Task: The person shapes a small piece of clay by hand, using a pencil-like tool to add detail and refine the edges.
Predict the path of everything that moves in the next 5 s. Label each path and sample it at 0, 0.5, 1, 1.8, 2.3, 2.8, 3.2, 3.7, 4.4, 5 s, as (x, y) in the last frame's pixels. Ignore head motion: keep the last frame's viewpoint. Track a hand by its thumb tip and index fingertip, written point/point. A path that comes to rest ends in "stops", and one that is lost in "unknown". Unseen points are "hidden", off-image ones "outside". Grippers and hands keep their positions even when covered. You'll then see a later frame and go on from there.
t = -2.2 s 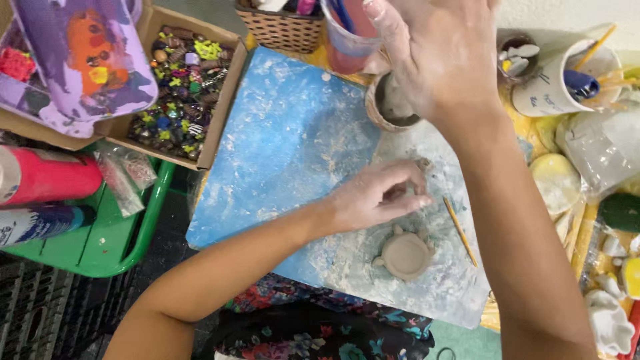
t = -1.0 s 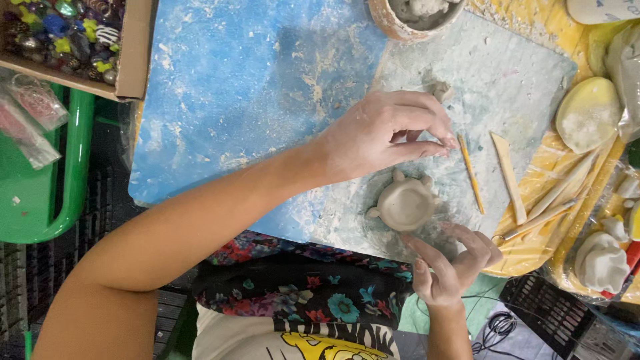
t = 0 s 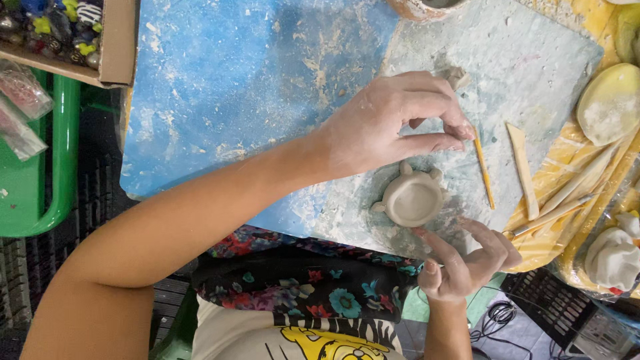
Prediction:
left hand: (456, 153)/(462, 138) (456, 148)/(468, 133) (454, 153)/(464, 141) (418, 246)/(446, 228) (412, 256)/(431, 249) (400, 250)/(407, 247) (401, 232)/(418, 213) (396, 235)/(400, 210) (397, 226)/(392, 221) (397, 243)/(396, 231)
right hand: (432, 261)/(424, 233) (430, 260)/(424, 232) (439, 263)/(430, 234) (413, 240)/(430, 231) (415, 247)/(426, 239) (414, 251)/(427, 242) (413, 235)/(427, 226) (417, 232)/(433, 226) (412, 230)/(430, 227) (410, 241)/(419, 233)

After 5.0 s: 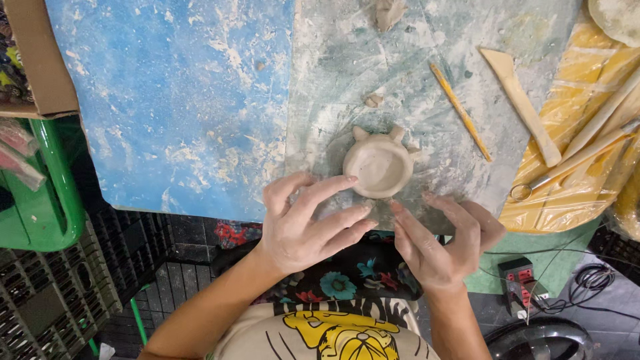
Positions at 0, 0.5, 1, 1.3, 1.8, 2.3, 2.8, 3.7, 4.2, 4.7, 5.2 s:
thin yellow sculpting stick: (461, 112) (461, 112) (449, 117) (492, 159) (462, 225) (450, 206) (453, 204) (464, 199) (467, 218) (451, 234) (457, 232)
left hand: (370, 222)/(363, 210) (363, 227)/(360, 216) (361, 235)/(363, 215) (363, 223)/(362, 213) (360, 212)/(378, 194) (356, 211)/(376, 192) (354, 210)/(375, 191) stops
right hand: (394, 217)/(400, 208) (390, 225)/(394, 218) (452, 145)/(477, 143) (501, 186)/(514, 183) (490, 227)/(488, 223) (464, 206)/(477, 207) (471, 204)/(481, 202) (477, 198)/(485, 196) (476, 216)/(489, 206) (443, 234)/(451, 224) (462, 238)/(470, 225)

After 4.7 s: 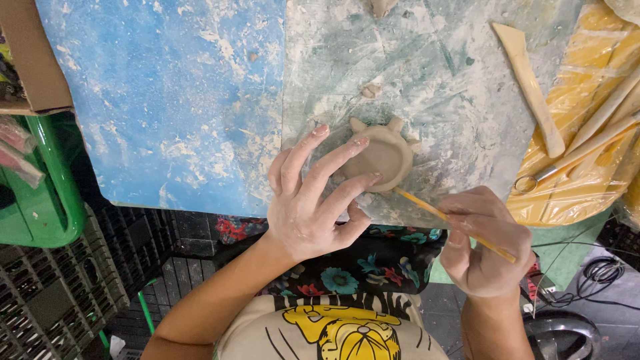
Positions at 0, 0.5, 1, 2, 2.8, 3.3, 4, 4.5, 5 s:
thin yellow sculpting stick: (455, 224) (461, 222) (474, 181) (436, 234) (443, 231) (424, 233) (430, 237) (456, 225) (413, 244)
right hand: (447, 225)/(455, 214) (466, 229)/(475, 215) (490, 174)/(495, 176) (439, 231)/(443, 234) (447, 240)/(468, 223) (430, 232)/(438, 233) (445, 236)/(451, 240) (482, 238)/(498, 219) (420, 244)/(435, 255)

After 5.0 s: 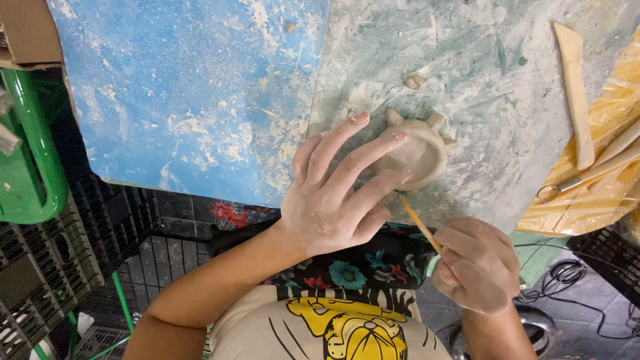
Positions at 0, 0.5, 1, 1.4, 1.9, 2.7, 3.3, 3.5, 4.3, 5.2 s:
thin yellow sculpting stick: (434, 242) (443, 242) (433, 242) (430, 241) (446, 242) (421, 246) (371, 223) (355, 213) (526, 142) (482, 68)
small bit of gray clay: (414, 81) (414, 81) (414, 81) (414, 81) (414, 81) (414, 81) (414, 81) (414, 81) hidden (433, 113)
left hand: (376, 198)/(396, 179) (381, 197)/(398, 178) (374, 196)/(401, 173) (377, 196)/(400, 174) (366, 179)/(398, 162) (323, 185)/(342, 163) (349, 185)/(346, 162) (346, 185)/(343, 164) (392, 118)/(400, 82) (397, 136)/(422, 92)
right hand: (444, 243)/(455, 254) (458, 259)/(463, 251) (434, 252)/(453, 262) (428, 248)/(450, 255) (458, 261)/(466, 253) (425, 254)/(436, 249) (388, 216)/(404, 217) (384, 217)/(392, 209) (546, 153)/(567, 153) (420, 137)/(443, 115)

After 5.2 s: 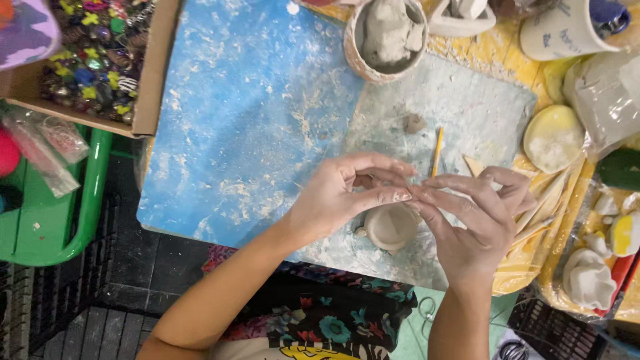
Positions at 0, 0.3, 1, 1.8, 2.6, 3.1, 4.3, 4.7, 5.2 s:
small bit of gray clay: (414, 187) (406, 190) (399, 180) (402, 166) (400, 166) (434, 160) (456, 181) (454, 178) (417, 216)
left hand: (399, 196)/(410, 174) (392, 202)/(401, 193) (390, 194)/(401, 185) (392, 185)/(394, 166) (392, 185)/(395, 172) (389, 183)/(378, 173) (385, 172)/(386, 152) (375, 177)/(379, 154) (378, 232)/(388, 210)
right hand: (407, 201)/(422, 187) (409, 200)/(414, 194) (403, 201)/(412, 177) (404, 179)/(424, 170) (412, 178)/(418, 170) (435, 164)/(448, 159) (467, 190)/(473, 184) (462, 191)/(484, 186) (421, 232)/(429, 227)

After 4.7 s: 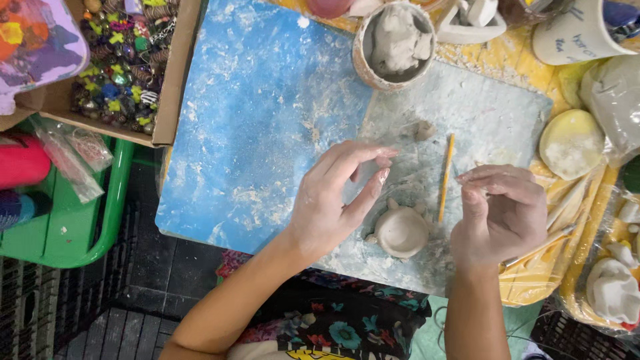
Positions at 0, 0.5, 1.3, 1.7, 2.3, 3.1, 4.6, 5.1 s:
small bit of gray clay: (461, 180) (423, 218) (377, 218) (344, 188) (351, 178) (358, 180) (389, 239) (398, 254)
left hand: (381, 177)/(385, 153) (384, 232)/(394, 209) (364, 222)/(374, 212) (344, 195)/(339, 188) (349, 185)/(338, 176) (357, 189)/(352, 177) (380, 244)/(384, 233) (387, 257)/(390, 247)
right hand: (469, 191)/(491, 188) (427, 234)/(436, 229) (379, 231)/(380, 218) (405, 1)/outside (414, 149)/(425, 141) (384, 287)/(401, 252) (387, 249)/(410, 254) (401, 265)/(411, 270)

